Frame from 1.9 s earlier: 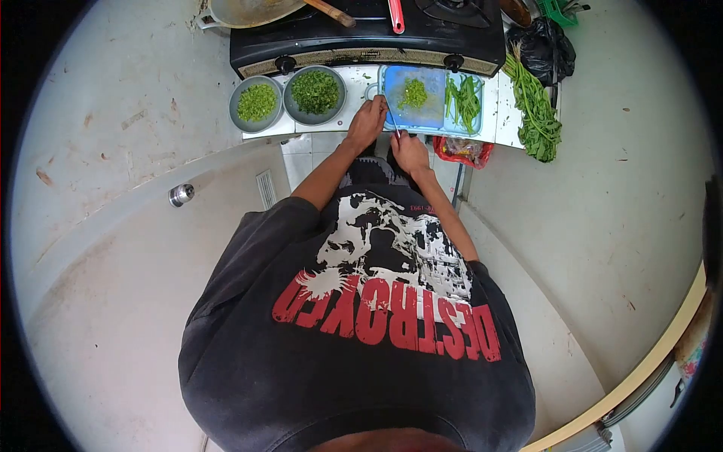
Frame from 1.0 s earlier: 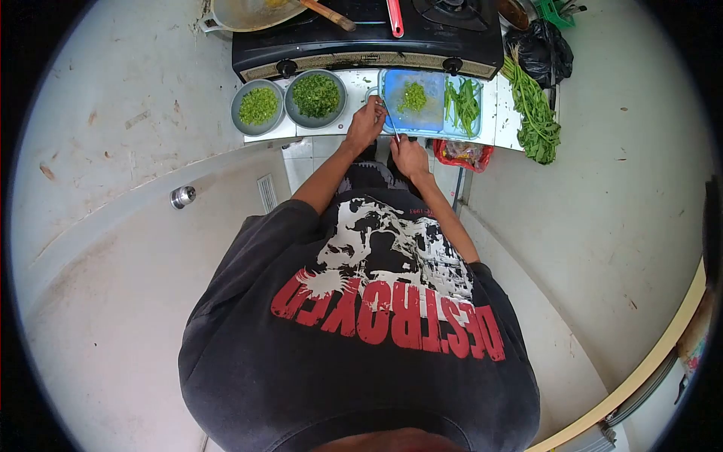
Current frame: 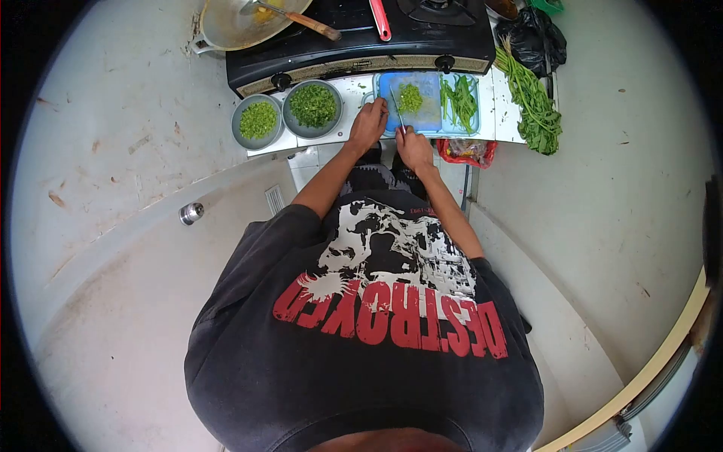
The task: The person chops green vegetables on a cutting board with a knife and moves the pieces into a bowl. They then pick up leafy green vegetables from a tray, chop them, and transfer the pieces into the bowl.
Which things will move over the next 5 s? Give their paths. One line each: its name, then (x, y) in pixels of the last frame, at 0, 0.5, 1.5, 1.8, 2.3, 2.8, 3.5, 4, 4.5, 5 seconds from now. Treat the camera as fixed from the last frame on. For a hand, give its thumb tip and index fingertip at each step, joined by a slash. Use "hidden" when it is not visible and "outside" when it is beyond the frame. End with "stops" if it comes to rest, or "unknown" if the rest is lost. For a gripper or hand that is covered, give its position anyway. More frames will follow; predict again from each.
red-handled kitchen knife: (399, 116) (397, 126) (395, 128) (393, 118) (390, 122) (393, 128) stops
right hand: (397, 130)/(408, 135) (397, 146)/(407, 148) (395, 144)/(407, 147) (392, 135)/(402, 140) (389, 135)/(399, 139) (394, 146)/(405, 149) stops

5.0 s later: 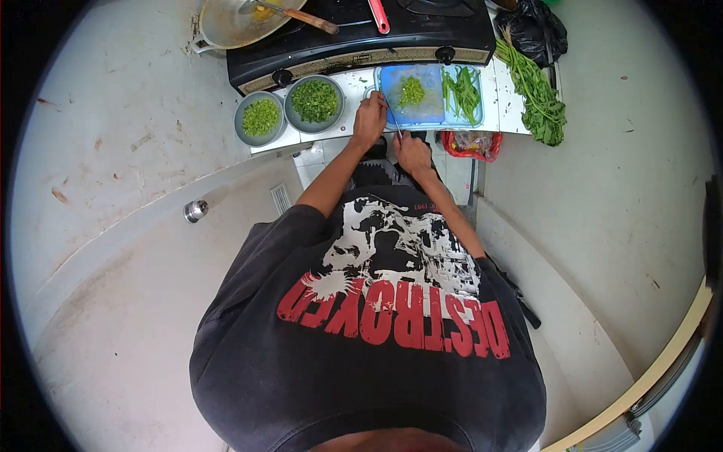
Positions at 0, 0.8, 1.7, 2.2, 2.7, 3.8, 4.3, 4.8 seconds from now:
red-handled kitchen knife: (395, 121) (406, 116) (437, 115) (427, 112) (435, 128) (512, 163) (516, 165) (509, 159)
left hand: (383, 106)/(381, 98) (370, 106)/(371, 100) (398, 105)/(418, 90) (407, 127)/(429, 101) (404, 102)/(414, 76) (446, 100)/(451, 104) (454, 105)/(462, 106) (455, 106)/(464, 107)
right hand: (395, 137)/(405, 140) (408, 130)/(417, 131) (444, 131)/(453, 130) (424, 112)/(422, 126) (432, 133)/(432, 144) (511, 163)/(502, 172) (515, 165)/(506, 173) (507, 162)/(500, 171)

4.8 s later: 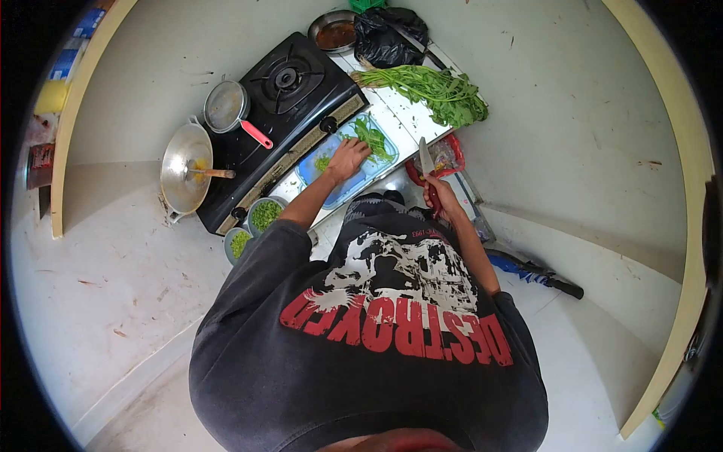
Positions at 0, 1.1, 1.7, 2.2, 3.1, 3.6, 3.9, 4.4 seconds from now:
red-handled kitchen knife: (427, 171) (326, 145) (344, 161) (354, 153) (344, 179) (332, 183) (323, 183) (344, 175)
small bunch of green stems: (346, 140) (328, 173) (298, 195) (300, 199) (306, 206) (313, 214) (314, 214) (316, 196)
left hand: (360, 160)/(367, 155) (332, 178)/(334, 173) (299, 192)/(302, 190) (302, 194)/(306, 194) (306, 203)/(308, 200) (312, 212)/(314, 207) (313, 211)/(315, 207) (319, 199)/(314, 192)
right hand: (427, 174)/(427, 186) (328, 164)/(329, 163) (347, 176)/(352, 168) (352, 161)/(358, 156) (355, 178)/(356, 169) (344, 182)/(347, 174) (331, 187)/(335, 180) (353, 182)/(360, 177)

